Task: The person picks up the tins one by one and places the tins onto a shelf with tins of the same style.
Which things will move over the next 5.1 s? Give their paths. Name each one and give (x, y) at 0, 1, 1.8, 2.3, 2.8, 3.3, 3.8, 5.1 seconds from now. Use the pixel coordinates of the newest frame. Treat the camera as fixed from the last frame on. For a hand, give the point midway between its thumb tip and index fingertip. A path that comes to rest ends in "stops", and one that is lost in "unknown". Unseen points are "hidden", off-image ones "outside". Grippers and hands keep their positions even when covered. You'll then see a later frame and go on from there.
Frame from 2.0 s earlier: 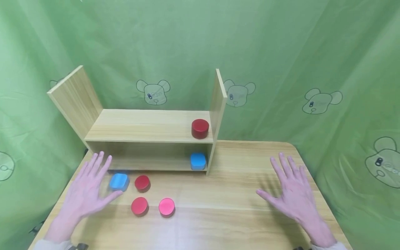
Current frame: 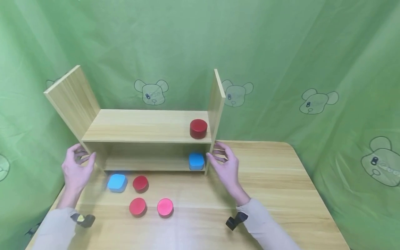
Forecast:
wooden two-tier shelf: (149, 135) (149, 135) (158, 136) (169, 136) (182, 136) (193, 136) (201, 136) (207, 135)
left hand: (101, 149) (101, 148) (110, 149) (121, 150) (133, 150) (143, 149) (152, 148) (150, 155)
right hand: (221, 148) (220, 147) (229, 147) (239, 148) (252, 148) (260, 148) (269, 149) (274, 149)

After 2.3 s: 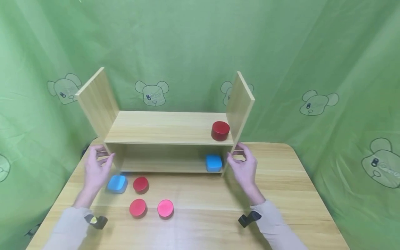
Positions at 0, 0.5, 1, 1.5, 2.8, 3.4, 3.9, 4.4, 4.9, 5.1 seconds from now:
wooden two-tier shelf: (170, 137) (183, 137) (193, 136) (202, 137) (207, 136) stops
left hand: (121, 151) (133, 150) (144, 150) (153, 149) (151, 156) (136, 173) (131, 181) (132, 181) (129, 183) (129, 184)
right hand: (240, 149) (252, 149) (261, 149) (269, 150) (274, 150) stops

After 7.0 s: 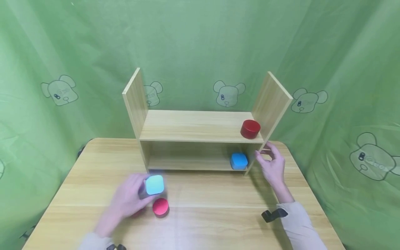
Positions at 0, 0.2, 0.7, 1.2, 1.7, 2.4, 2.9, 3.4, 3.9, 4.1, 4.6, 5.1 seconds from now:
blue square tin: (155, 185) (163, 187) (182, 189) (199, 184) (216, 177) (223, 169) (223, 165) (222, 163) stops
left hand: (164, 185) (173, 187) (190, 188) (209, 183) (223, 177) (231, 168) (230, 165) (231, 163) (231, 161) (231, 161) (228, 162) (221, 165)

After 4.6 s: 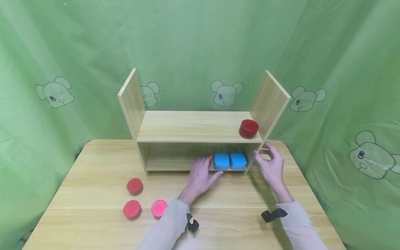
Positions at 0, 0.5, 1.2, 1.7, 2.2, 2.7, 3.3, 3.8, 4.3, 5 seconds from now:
left hand: (227, 162) (220, 165) (199, 176) (170, 177) (151, 177) (145, 183) (146, 185) (146, 185) (144, 186) (142, 180)

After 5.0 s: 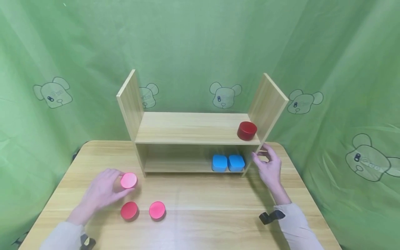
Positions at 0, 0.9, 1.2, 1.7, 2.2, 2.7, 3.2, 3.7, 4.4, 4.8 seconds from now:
red round tin: (129, 181) (149, 180) (158, 180) (174, 177) (193, 166) (205, 154) (216, 145) (223, 137) (227, 131) (227, 130)
left hand: (140, 182) (160, 181) (169, 180) (185, 177) (203, 167) (215, 156) (225, 147) (231, 139) (236, 133) (236, 131)

